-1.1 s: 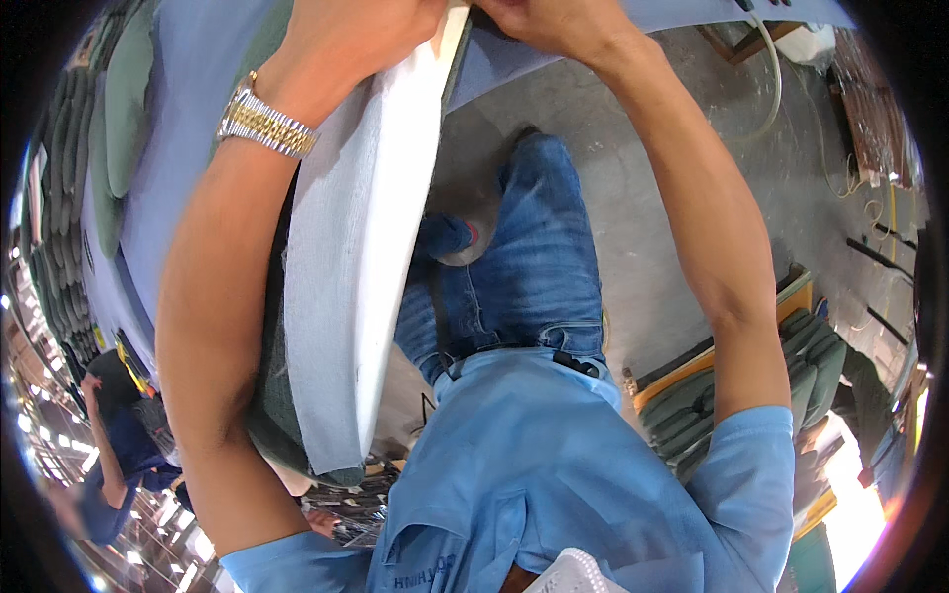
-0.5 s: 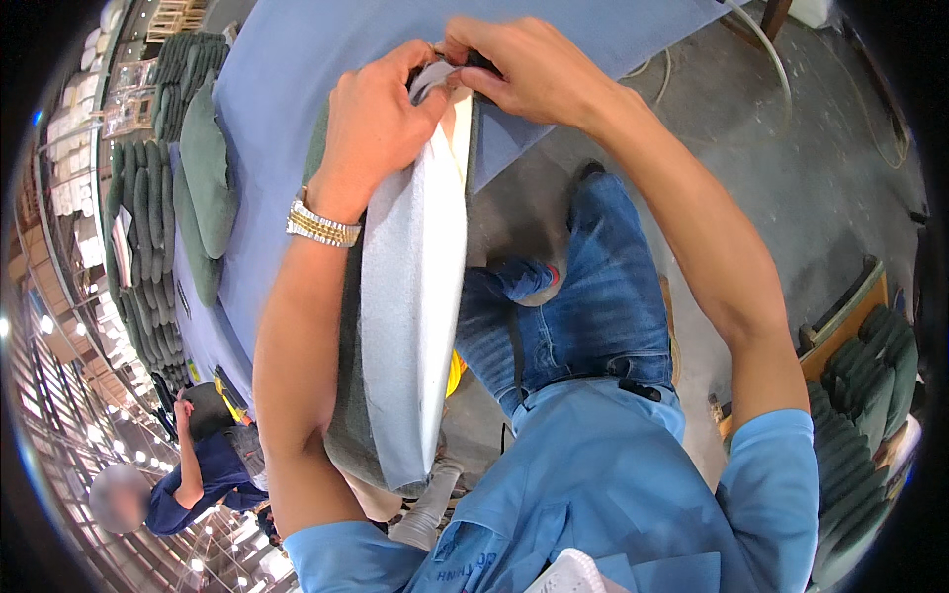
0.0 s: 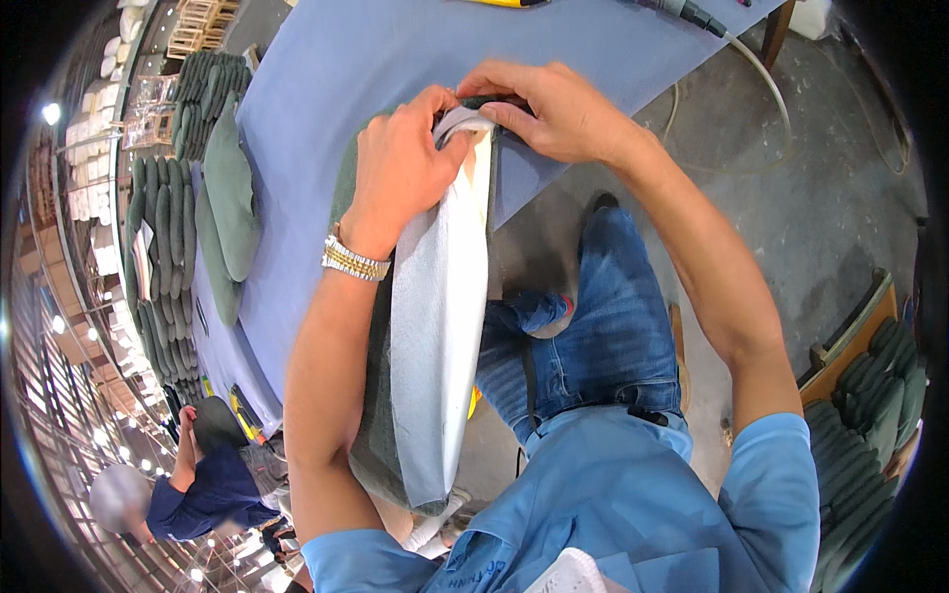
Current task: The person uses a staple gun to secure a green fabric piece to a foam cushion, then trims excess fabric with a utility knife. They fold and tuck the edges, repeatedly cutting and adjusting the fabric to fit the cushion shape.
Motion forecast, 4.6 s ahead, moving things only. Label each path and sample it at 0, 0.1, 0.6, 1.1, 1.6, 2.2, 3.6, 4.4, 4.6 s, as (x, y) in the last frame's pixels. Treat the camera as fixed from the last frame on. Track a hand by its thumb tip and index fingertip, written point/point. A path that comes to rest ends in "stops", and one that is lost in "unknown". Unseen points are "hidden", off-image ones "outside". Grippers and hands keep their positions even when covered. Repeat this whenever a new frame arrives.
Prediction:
green fabric-covered foam cushion: (423, 299) (424, 303) (426, 302) (432, 305) (379, 306) (330, 345) (413, 264) (191, 289) (221, 331)
left hand: (471, 132)/(452, 110) (469, 132)/(451, 111) (465, 134)/(452, 114) (468, 132)/(458, 111) (279, 136)/(270, 112) (296, 357)/(309, 312) (485, 396)/(462, 376) (232, 422)/(217, 349) (201, 442)/(193, 373)
right hand: (486, 113)/(466, 91) (488, 113)/(467, 89) (480, 132)/(468, 103) (485, 124)/(471, 93) (437, 150)/(428, 110) (308, 360)/(302, 278) (503, 184)/(484, 183) (315, 295)/(214, 253) (344, 219)/(257, 248)

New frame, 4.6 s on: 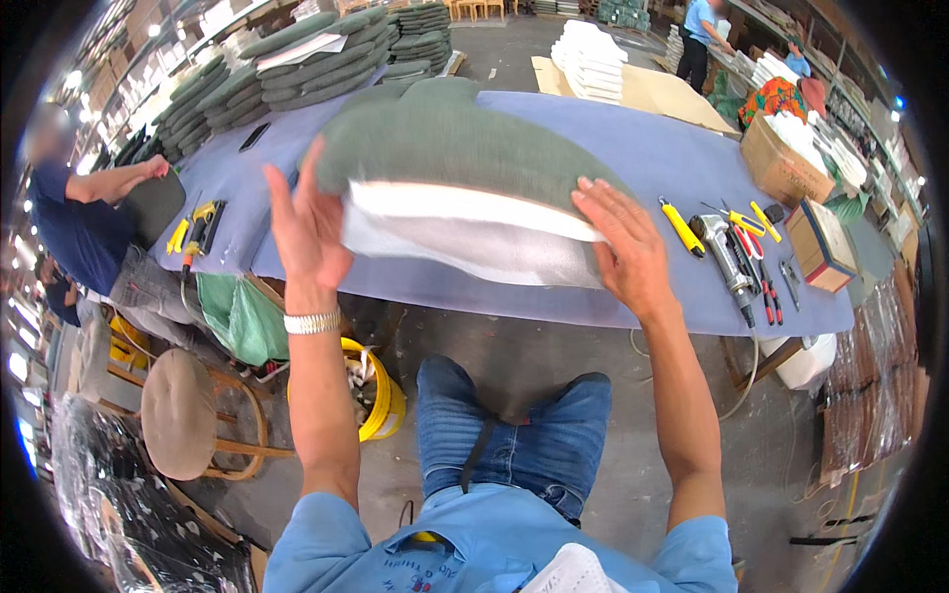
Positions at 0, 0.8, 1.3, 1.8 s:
green fabric-covered foam cushion: (472, 175) (504, 242) (506, 223) (512, 211)
left hand: (263, 174)/(328, 144) (377, 219)/(376, 229) (375, 192)/(389, 193) (495, 153)/(451, 166)
right hand: (600, 242)/(580, 197) (631, 223)/(637, 213) (640, 137)/(629, 150) (611, 128)/(608, 141)

